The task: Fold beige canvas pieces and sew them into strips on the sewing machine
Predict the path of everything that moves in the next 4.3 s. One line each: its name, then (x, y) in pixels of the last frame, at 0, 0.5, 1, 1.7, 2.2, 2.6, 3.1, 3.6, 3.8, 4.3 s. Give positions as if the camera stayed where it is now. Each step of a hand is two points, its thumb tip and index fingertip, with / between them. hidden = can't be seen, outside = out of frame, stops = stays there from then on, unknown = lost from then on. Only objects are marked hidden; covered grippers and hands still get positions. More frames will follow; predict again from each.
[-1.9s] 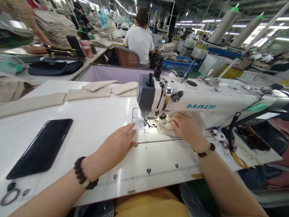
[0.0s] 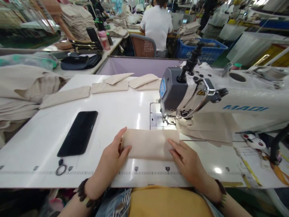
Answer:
left hand: (128, 144)/(126, 129) (127, 143)/(131, 137) (128, 143)/(131, 137) (130, 141)/(129, 136) (130, 141)/(129, 136) (131, 141)/(129, 137) (130, 141)/(129, 136) (131, 141)/(129, 137) (132, 140)/(133, 132) (154, 145)/(150, 130)
right hand: (173, 149)/(167, 140) (172, 148)/(168, 142) (171, 147)/(168, 143) (171, 146)/(166, 143) (171, 145)/(166, 142) (170, 147)/(168, 145) (171, 147)/(171, 149) (170, 146)/(170, 145) (171, 146)/(166, 142) (153, 150)/(154, 135)

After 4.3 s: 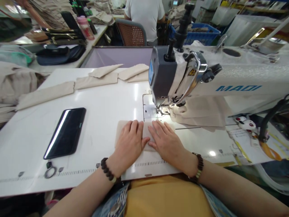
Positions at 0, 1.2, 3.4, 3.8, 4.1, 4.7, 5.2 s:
beige canvas piece: (145, 135) (151, 114) (146, 100) (145, 98) (145, 98) (135, 120) (135, 117)
left hand: (149, 136)/(144, 122) (151, 118)/(153, 117) (156, 117)/(156, 118) (155, 115)/(156, 116) (154, 115)/(156, 114) (160, 133)/(156, 134) unknown
right hand: (148, 142)/(148, 127) (164, 129)/(157, 129) (166, 120)/(159, 116) (166, 120)/(159, 117) (166, 120)/(160, 118) (168, 123)/(162, 123) (166, 126)/(162, 127)

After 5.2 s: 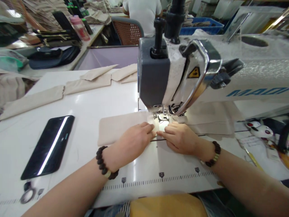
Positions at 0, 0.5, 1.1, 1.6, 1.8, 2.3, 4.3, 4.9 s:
beige canvas piece: (129, 125) (130, 116) (127, 112) (111, 106) (136, 127) (144, 119) (142, 111) (139, 105)
right hand: (164, 136)/(160, 137) (165, 128)/(158, 126) (165, 129)/(159, 126) (166, 130)/(159, 126) (166, 130)/(159, 126) (167, 133)/(160, 130) (164, 129)/(158, 127) (165, 129)/(158, 125)

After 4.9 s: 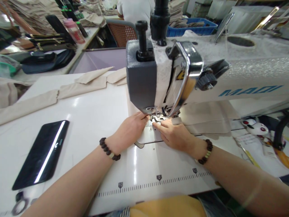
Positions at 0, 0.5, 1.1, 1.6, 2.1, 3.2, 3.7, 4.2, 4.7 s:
beige canvas piece: (135, 107) (126, 134) (127, 132) (125, 119) (125, 113) (114, 95) stops
beige canvas piece: (206, 117) (206, 117) (206, 117) (206, 117) (206, 117) (200, 116) (199, 117) (209, 120) (170, 170)
left hand: (146, 122)/(150, 121) (156, 147)/(152, 143) (150, 142)/(153, 143) (148, 127)/(153, 126) (146, 122)/(150, 122) (134, 120)/(139, 114) (135, 119)/(139, 113) unknown
right hand: (161, 131)/(155, 127) (164, 136)/(157, 135) (163, 141)/(160, 143) (161, 130)/(153, 125) (161, 131)/(153, 124) (186, 119)/(188, 121) (191, 123)/(189, 125) (230, 144)/(226, 149) outside/(188, 198)

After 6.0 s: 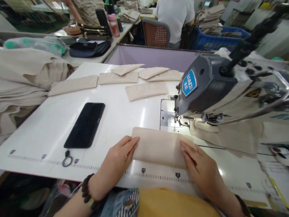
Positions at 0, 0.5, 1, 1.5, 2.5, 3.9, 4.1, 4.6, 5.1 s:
beige canvas piece: (163, 147) (160, 146) (160, 146) (158, 145) (161, 146) (159, 146) (165, 132) (170, 119) (169, 114)
left hand: (135, 145)/(141, 141) (135, 142)/(139, 135) (134, 141)/(138, 135) (137, 139)/(138, 134) (139, 143)/(140, 133) (156, 162)/(152, 147) (163, 137)/(159, 126) (173, 128)/(172, 123) (172, 124)/(173, 121)
right hand: (186, 152)/(179, 142) (184, 152)/(178, 142) (184, 152)/(177, 141) (184, 149)/(177, 139) (183, 149)/(187, 144) (167, 156)/(166, 140) (179, 148)/(173, 140) (184, 138)/(177, 134) (183, 136)/(177, 132)

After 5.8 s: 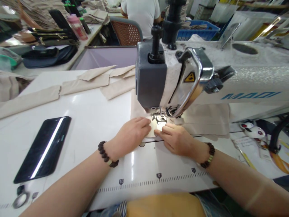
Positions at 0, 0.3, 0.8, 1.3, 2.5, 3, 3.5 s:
beige canvas piece: (143, 113) (141, 110) (139, 105) (137, 105) (127, 133) (128, 133) (128, 123)
left hand: (150, 130)/(150, 130) (149, 132)/(151, 131) (150, 124)/(151, 124) (150, 122)/(151, 121) unknown
right hand: (161, 136)/(156, 133) (162, 135)/(155, 131) (162, 131)/(155, 126) (163, 131)/(156, 127) (163, 146)/(161, 146) (164, 143)/(161, 145) (162, 134)/(156, 132)

